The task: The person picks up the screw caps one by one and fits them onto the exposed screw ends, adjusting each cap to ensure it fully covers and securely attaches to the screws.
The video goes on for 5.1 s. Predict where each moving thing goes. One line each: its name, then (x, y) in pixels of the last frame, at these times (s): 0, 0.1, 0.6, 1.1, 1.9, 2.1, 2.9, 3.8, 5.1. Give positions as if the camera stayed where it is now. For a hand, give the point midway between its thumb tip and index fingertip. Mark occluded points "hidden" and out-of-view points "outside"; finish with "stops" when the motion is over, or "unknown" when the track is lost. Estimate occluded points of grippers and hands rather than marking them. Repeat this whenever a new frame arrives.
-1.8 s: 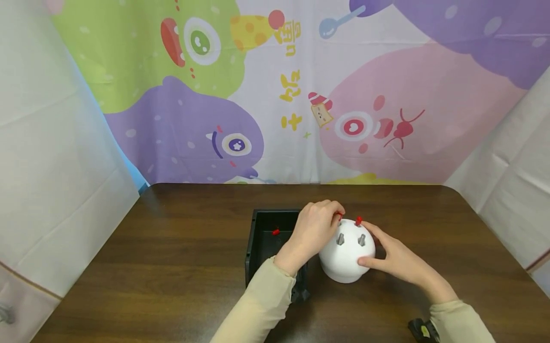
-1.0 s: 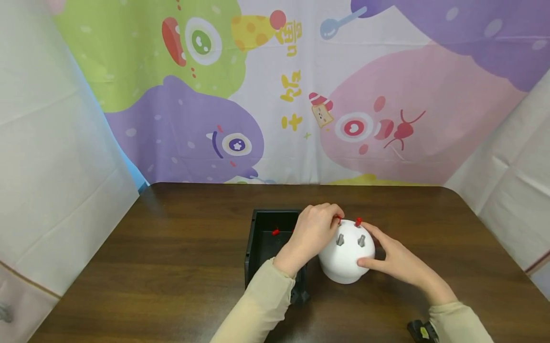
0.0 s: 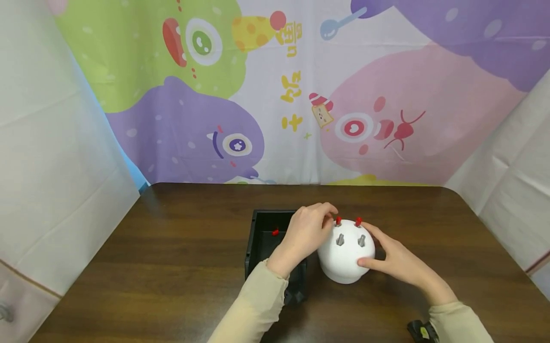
left hand: (328, 214) (324, 213) (310, 213) (297, 215) (284, 221) (283, 222) (280, 234) (284, 237) (276, 232)

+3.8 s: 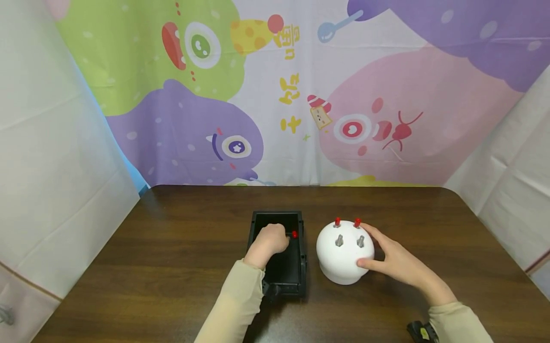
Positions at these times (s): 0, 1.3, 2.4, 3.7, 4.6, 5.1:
red screw cap: hidden hidden hidden (305, 226) (322, 225) (339, 227)
left hand: (283, 238) (276, 233) (285, 222) (300, 220) (318, 218) (332, 221)

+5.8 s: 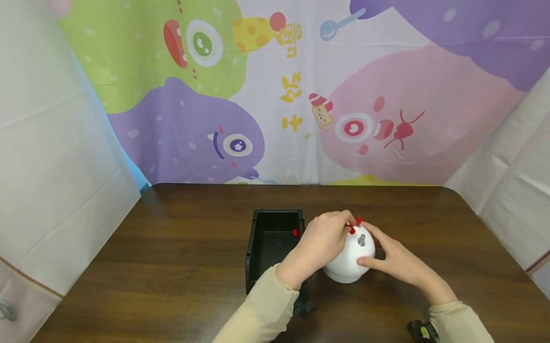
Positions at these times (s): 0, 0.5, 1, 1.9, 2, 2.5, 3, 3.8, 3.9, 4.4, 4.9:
red screw cap: (352, 230) (356, 230) (359, 232) (364, 233) stops
left hand: (345, 225) (348, 225) (351, 226) (356, 226) (357, 226) (358, 227) stops

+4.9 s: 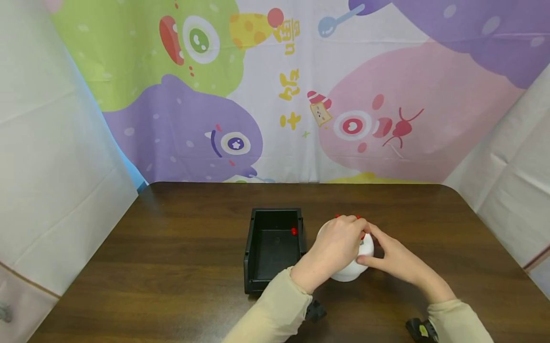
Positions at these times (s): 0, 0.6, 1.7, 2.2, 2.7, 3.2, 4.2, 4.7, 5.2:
left hand: (357, 229) (358, 231) (357, 231) (356, 232) (359, 231) (358, 230) (333, 219) (312, 214) (299, 215)

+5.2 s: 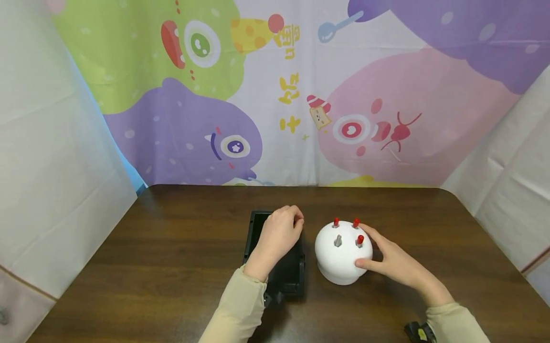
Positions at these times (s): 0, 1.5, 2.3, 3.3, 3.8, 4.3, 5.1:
left hand: (299, 218) (291, 227) (289, 231) (290, 232) (289, 231) (290, 232) (288, 243)

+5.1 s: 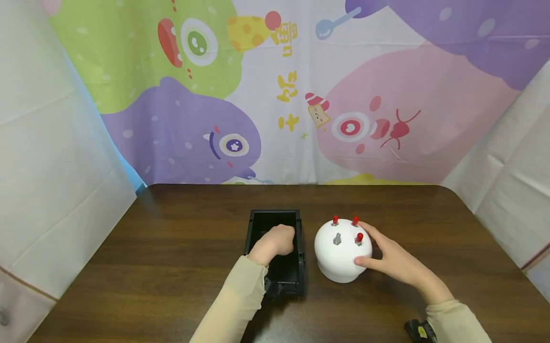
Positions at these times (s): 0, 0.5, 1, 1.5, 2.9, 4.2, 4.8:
red screw cap: hidden hidden hidden hidden (303, 225) (323, 225) (331, 229)
left hand: (287, 242) (286, 243) (285, 244) (284, 242) (301, 225) (319, 224) (327, 226)

